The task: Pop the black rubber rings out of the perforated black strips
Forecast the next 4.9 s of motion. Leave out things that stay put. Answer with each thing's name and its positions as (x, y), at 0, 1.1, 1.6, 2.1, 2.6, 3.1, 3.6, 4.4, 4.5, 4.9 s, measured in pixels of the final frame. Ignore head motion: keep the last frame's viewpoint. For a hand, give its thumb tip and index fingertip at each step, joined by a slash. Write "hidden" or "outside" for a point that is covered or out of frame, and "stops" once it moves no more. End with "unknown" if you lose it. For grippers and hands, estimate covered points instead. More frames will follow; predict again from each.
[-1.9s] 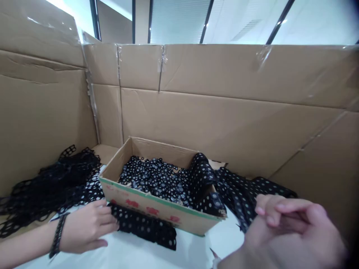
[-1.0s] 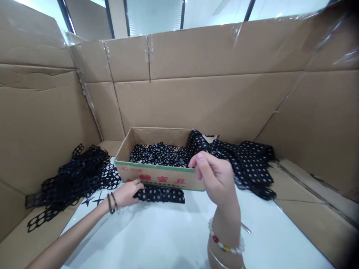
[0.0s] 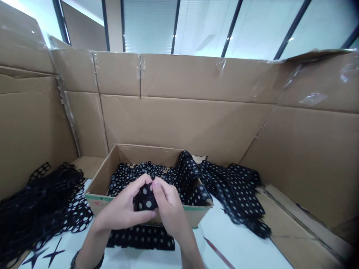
perforated black rubber strip: (146, 199) (132, 185) (137, 190) (121, 186) (133, 191) (128, 191) (123, 191) (137, 185) (146, 184) (151, 193)
left hand: (154, 210)/(155, 192) (127, 167)/(126, 174) (135, 172)/(136, 175) (111, 162)/(109, 170) (125, 168)/(124, 174) unknown
right hand: (154, 181)/(153, 197) (163, 171)/(160, 182) (150, 171)/(144, 183) (160, 168)/(160, 181) (147, 177)/(145, 193) (153, 173)/(160, 173) (142, 175)/(141, 192) (198, 167)/(194, 176) (178, 172)/(178, 174) (155, 178)/(163, 185)

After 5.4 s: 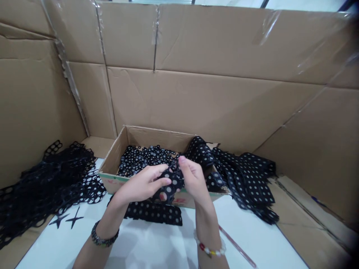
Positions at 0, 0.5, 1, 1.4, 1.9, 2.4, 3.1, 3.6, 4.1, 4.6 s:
perforated black rubber strip: (171, 180) (152, 174) (161, 179) (157, 178) (155, 178) (171, 171) (157, 169) (162, 175) (164, 184) (173, 185)
left hand: (172, 178)/(170, 182) (161, 169)/(159, 171) (167, 183)/(167, 182) (164, 176)/(159, 183) (165, 176)/(162, 182) (170, 171)/(166, 184) (164, 173)/(164, 175) (166, 180)/(162, 194) (164, 185)/(153, 191) (168, 183)/(161, 192)
right hand: (181, 157)/(180, 172) (180, 160)/(184, 156) (164, 164)/(164, 182) (199, 148)/(195, 163) (171, 162)/(171, 167) (196, 150)/(192, 168) (178, 159)/(172, 168) (162, 171)/(170, 187) (165, 177)/(175, 191) (172, 171)/(182, 190)

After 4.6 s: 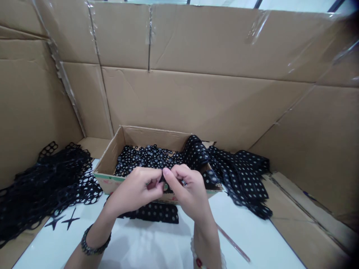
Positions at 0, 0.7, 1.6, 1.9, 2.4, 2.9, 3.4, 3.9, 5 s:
perforated black rubber strip: (165, 183) (155, 180) (129, 149) (49, 146) hidden hidden hidden hidden hidden
perforated black rubber strip: (146, 211) (146, 211) (146, 211) (146, 211) (146, 211) (145, 212) (167, 206) (176, 201) (163, 187)
left hand: (161, 181)/(154, 189) (159, 174)/(151, 183) (121, 141)/(123, 148) (39, 148)/(26, 154) (143, 225)/(147, 211) (140, 205)/(140, 208) (153, 184)/(152, 189) (163, 190)/(172, 182) (170, 173)/(172, 178)
right hand: (165, 169)/(175, 187) (209, 154)/(213, 173) (197, 149)/(191, 166) (174, 167)/(177, 160) (185, 162)/(182, 160) (202, 160)/(195, 161) (181, 203)/(159, 187) (174, 194)/(163, 190) (168, 162)/(170, 181)

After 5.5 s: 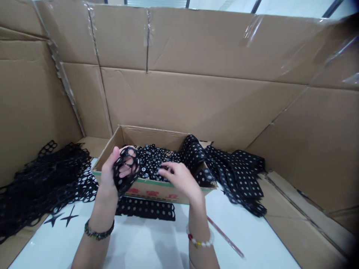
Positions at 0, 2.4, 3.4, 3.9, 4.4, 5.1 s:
perforated black rubber strip: (126, 169) hidden (145, 168) (60, 160) (144, 170) (156, 178)
right hand: (164, 165)/(166, 164) (169, 156)/(162, 169) (197, 149)/(187, 160) (287, 182)/(229, 167) (160, 161)/(160, 158) (168, 157)/(172, 171)

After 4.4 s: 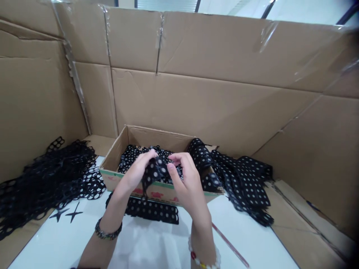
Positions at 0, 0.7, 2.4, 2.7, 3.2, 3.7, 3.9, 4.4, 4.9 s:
perforated black rubber strip: (154, 170) (167, 180) (82, 150) (153, 167) (161, 180) (153, 174) (144, 171) (155, 171) (153, 172)
left hand: (152, 151)/(158, 154) (174, 172)/(172, 172) (95, 137)/(93, 144) (159, 156)/(155, 168) (173, 172)/(175, 175) (161, 165)/(157, 174) (155, 167)/(155, 166) (162, 170)/(167, 166) (161, 169)/(161, 171)
right hand: (171, 163)/(169, 160) (177, 159)/(181, 173) (200, 159)/(202, 162) (175, 159)/(173, 168) (170, 159)/(172, 176) (255, 161)/(242, 178) (204, 156)/(200, 163) (167, 160)/(169, 175) (166, 163)/(171, 173)

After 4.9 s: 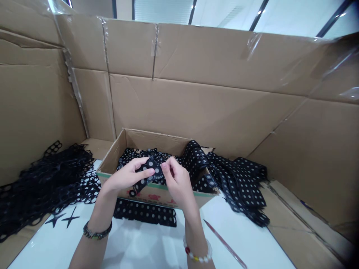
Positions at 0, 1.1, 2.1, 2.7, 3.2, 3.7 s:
perforated black rubber strip: (149, 173) (125, 167) (146, 179) (152, 178) (159, 181) (161, 180)
left hand: (157, 170)/(157, 173) (136, 156)/(134, 164) (156, 173)/(152, 180) (158, 172)/(159, 181) (160, 172)/(164, 176) (170, 174)/(168, 180)
right hand: (162, 164)/(167, 174) (355, 224)/(296, 196) (157, 167)/(158, 182) (165, 161)/(161, 177) (175, 161)/(165, 175) (168, 162)/(172, 180)

